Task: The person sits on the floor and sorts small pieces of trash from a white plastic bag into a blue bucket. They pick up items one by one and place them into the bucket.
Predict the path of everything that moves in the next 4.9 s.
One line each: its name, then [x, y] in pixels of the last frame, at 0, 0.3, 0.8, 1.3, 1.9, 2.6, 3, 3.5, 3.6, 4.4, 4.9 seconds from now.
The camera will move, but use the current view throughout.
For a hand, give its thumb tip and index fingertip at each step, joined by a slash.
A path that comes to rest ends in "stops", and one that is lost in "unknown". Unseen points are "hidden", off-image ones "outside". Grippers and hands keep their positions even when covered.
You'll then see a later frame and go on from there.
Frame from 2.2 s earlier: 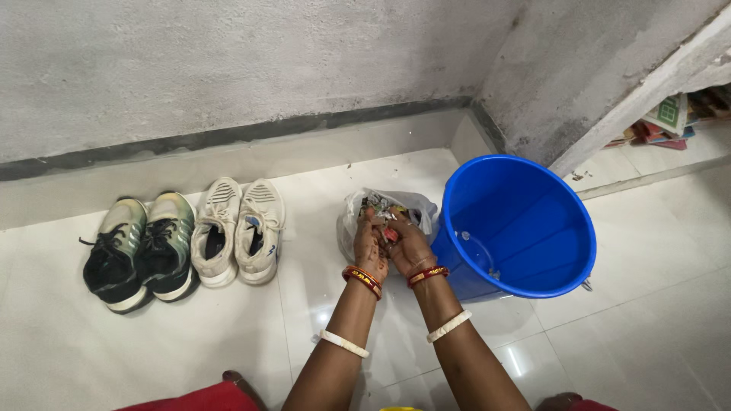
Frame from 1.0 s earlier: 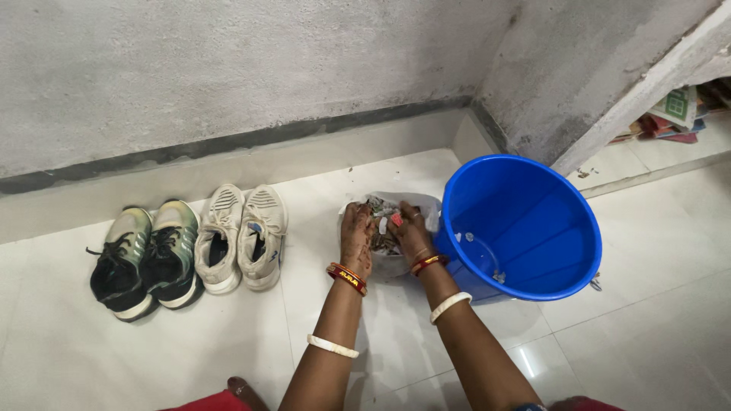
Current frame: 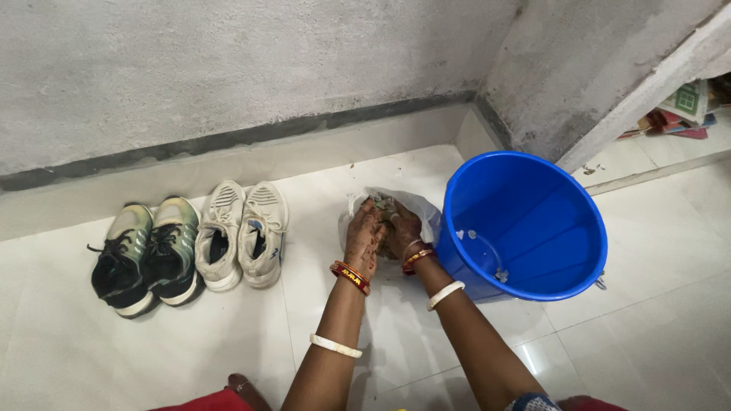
blue plastic bucket: [521, 228] [521, 228] [521, 228] [525, 266] [540, 287] [545, 292] [548, 300] [548, 266] [551, 254] [526, 225] [526, 225]
handful of scraps with pink-white paper: hidden hidden hidden hidden hidden hidden hidden hidden hidden [496, 215] [388, 236]
left hand: [372, 212]/[372, 201] [369, 206]/[374, 198] [443, 220]/[439, 205] [450, 247]/[454, 210] [470, 264]/[472, 224] [486, 268]/[499, 224] [493, 274]/[505, 231] [509, 224]/[495, 194] [516, 231]/[496, 189] [415, 193]/[422, 187] [381, 212]/[386, 215]
right hand: [385, 223]/[380, 211] [397, 212]/[386, 202] [477, 197]/[467, 189] [451, 297]/[445, 283] [472, 243]/[488, 217] [462, 258]/[466, 247] [460, 270]/[463, 262] [477, 267]/[476, 262] [485, 259]/[483, 252] [507, 203]/[506, 188] [395, 228]/[389, 216]

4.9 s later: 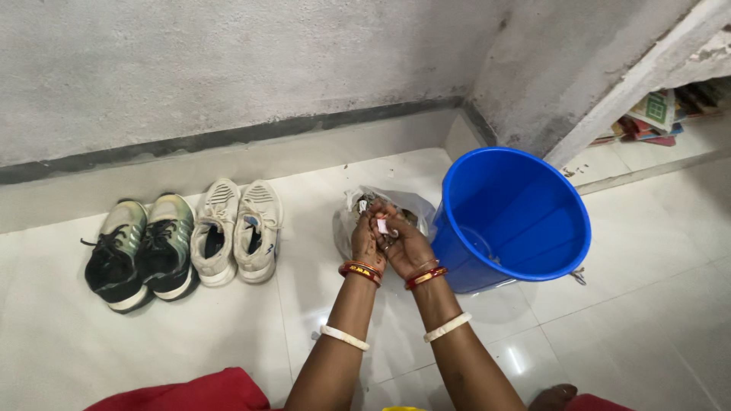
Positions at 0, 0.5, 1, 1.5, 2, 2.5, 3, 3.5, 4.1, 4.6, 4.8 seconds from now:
blue plastic bucket: [512, 218] [512, 218] [512, 218] [512, 218] [515, 225] [528, 284] [541, 298] [539, 284] [524, 223] [518, 216] [518, 216]
handful of scraps with white and orange wrapper: hidden hidden hidden hidden hidden hidden hidden hidden [501, 220] [453, 197] [419, 201]
left hand: [375, 205]/[380, 207] [357, 211]/[362, 208] [352, 206]/[345, 200] [382, 196]/[390, 196] [452, 218]/[440, 200] [472, 253]/[476, 219] [486, 267]/[498, 231] [489, 240]/[478, 207] [475, 228]/[452, 202] [414, 194]/[421, 183] [389, 190]/[397, 180]
right hand: [390, 219]/[384, 208] [393, 227]/[398, 201] [395, 201]/[403, 181] [422, 188]/[413, 176] [477, 261]/[465, 247] [497, 281]/[496, 267] [467, 277]/[469, 266] [478, 266]/[482, 255] [499, 222]/[493, 209] [456, 205]/[455, 177] [424, 210]/[422, 185]

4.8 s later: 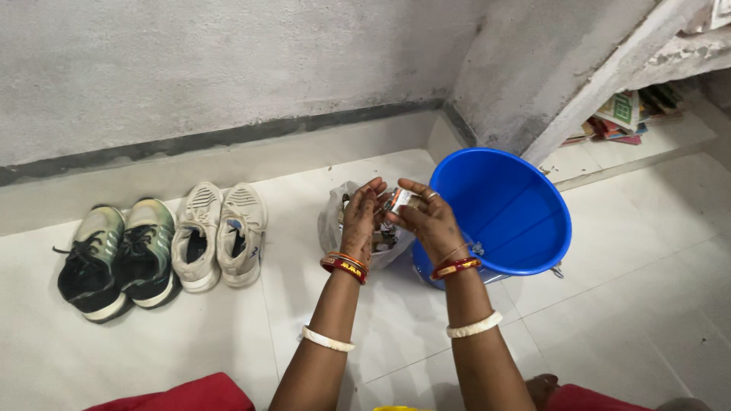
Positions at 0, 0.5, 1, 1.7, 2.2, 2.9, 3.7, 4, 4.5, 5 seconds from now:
blue plastic bucket: [496, 215] [496, 215] [496, 215] [496, 215] [496, 215] [492, 242] [522, 279] [522, 282] [513, 260] [499, 220]
handful of scraps with white and orange wrapper: [399, 201] [375, 215] hidden hidden hidden hidden hidden hidden hidden hidden
handful of scraps with yellow wrapper: hidden hidden hidden hidden hidden hidden hidden hidden [463, 228] [472, 210]
left hand: [370, 191]/[378, 181] [353, 203]/[364, 198] [349, 207]/[350, 197] [346, 200]/[349, 193] [381, 206]/[387, 198] [428, 225]/[424, 193] [456, 257]/[465, 216] [458, 259]/[466, 218] [461, 239]/[447, 210] [458, 220]/[436, 192]
right hand: [404, 209]/[402, 185] [377, 218]/[376, 199] [381, 217]/[386, 195] [374, 228]/[365, 207] [453, 177]/[452, 169] [439, 273]/[431, 263] [449, 272]/[452, 274] [448, 282]/[453, 278] [464, 235]/[464, 227] [476, 211]/[474, 198]

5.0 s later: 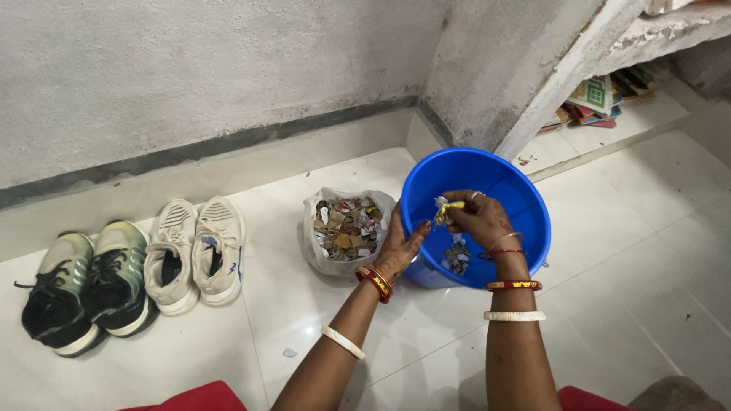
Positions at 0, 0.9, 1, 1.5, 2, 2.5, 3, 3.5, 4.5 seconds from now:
blue plastic bucket: [475, 218] [469, 210] [469, 210] [469, 210] [469, 210] [469, 210] [469, 210] [469, 210] [485, 271]
handful of scraps with yellow wrapper: [445, 210] [365, 203] [354, 207] [342, 219] [343, 220] hidden hidden hidden hidden
left hand: [430, 222]/[408, 195] [335, 201]/[347, 194] [326, 203]/[338, 199] [319, 213]/[331, 208] [321, 216]/[319, 205] [321, 219]/[316, 205] [325, 210]/[328, 195] [398, 220]/[390, 197] [414, 247]/[416, 213]
right hand: [448, 212]/[446, 198] [372, 202]/[365, 192] [360, 207]/[353, 197] [350, 221]/[350, 208] [338, 242]/[337, 238] [345, 239]/[335, 218] [351, 204]/[344, 195] [433, 181]/[430, 180] [448, 247]/[455, 236]

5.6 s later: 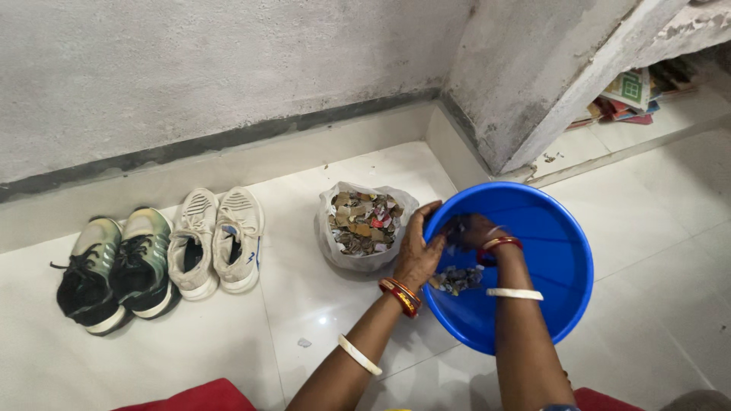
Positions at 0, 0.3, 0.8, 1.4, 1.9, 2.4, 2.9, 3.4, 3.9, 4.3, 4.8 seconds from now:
blue plastic bucket: [507, 267] [500, 227] [487, 207] stops
handful of scraps with white strip: hidden [462, 214] [471, 187] [388, 194] [357, 211] [353, 217] hidden hidden hidden hidden hidden
left hand: [442, 236]/[436, 204] [449, 231]/[420, 183] [430, 210]/[407, 180] [365, 195]/[380, 186] [340, 205]/[352, 194] [337, 209]/[340, 201] [339, 211]/[338, 198] [364, 190]/[364, 173] [464, 227]/[458, 197] [482, 242]/[479, 209] [466, 225]/[465, 202]
right hand: [455, 241]/[451, 235] [460, 210]/[459, 204] [477, 183]/[478, 171] [397, 190]/[394, 175] [368, 205]/[361, 195] [362, 211]/[359, 198] [364, 216]/[370, 197] [392, 190]/[385, 174] [469, 192]/[473, 165] [472, 235]/[466, 228] [460, 220]/[455, 213]

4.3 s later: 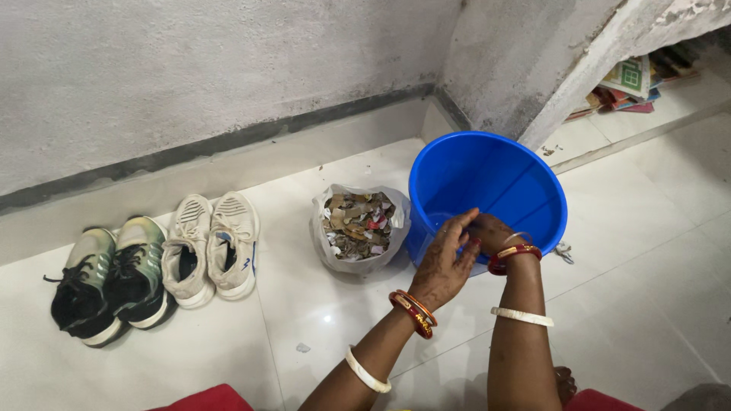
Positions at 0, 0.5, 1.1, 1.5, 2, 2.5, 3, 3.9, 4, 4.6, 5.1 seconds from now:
blue plastic bucket: [487, 202] [487, 202] [487, 202] [487, 202] [487, 202] [487, 202] [487, 202] [486, 233] [488, 233] [496, 245] [502, 261]
left hand: [478, 243]/[474, 209] [461, 227]/[460, 202] [366, 199]/[370, 182] [338, 201]/[349, 194] [330, 200]/[340, 191] [416, 201]/[410, 178] [438, 208]/[428, 183] [470, 270]/[460, 263] [483, 294]/[466, 283] [489, 344]/[477, 318] [487, 365]/[478, 337]
right hand: [470, 234]/[464, 227] [457, 219]/[451, 213] [394, 188]/[381, 179] [390, 185]/[373, 184] [401, 176]/[379, 172] [448, 176]/[444, 166] [433, 219]/[432, 211] [468, 269]/[466, 255] [468, 271]/[463, 257] [462, 267]/[457, 252] [453, 283]/[455, 277]

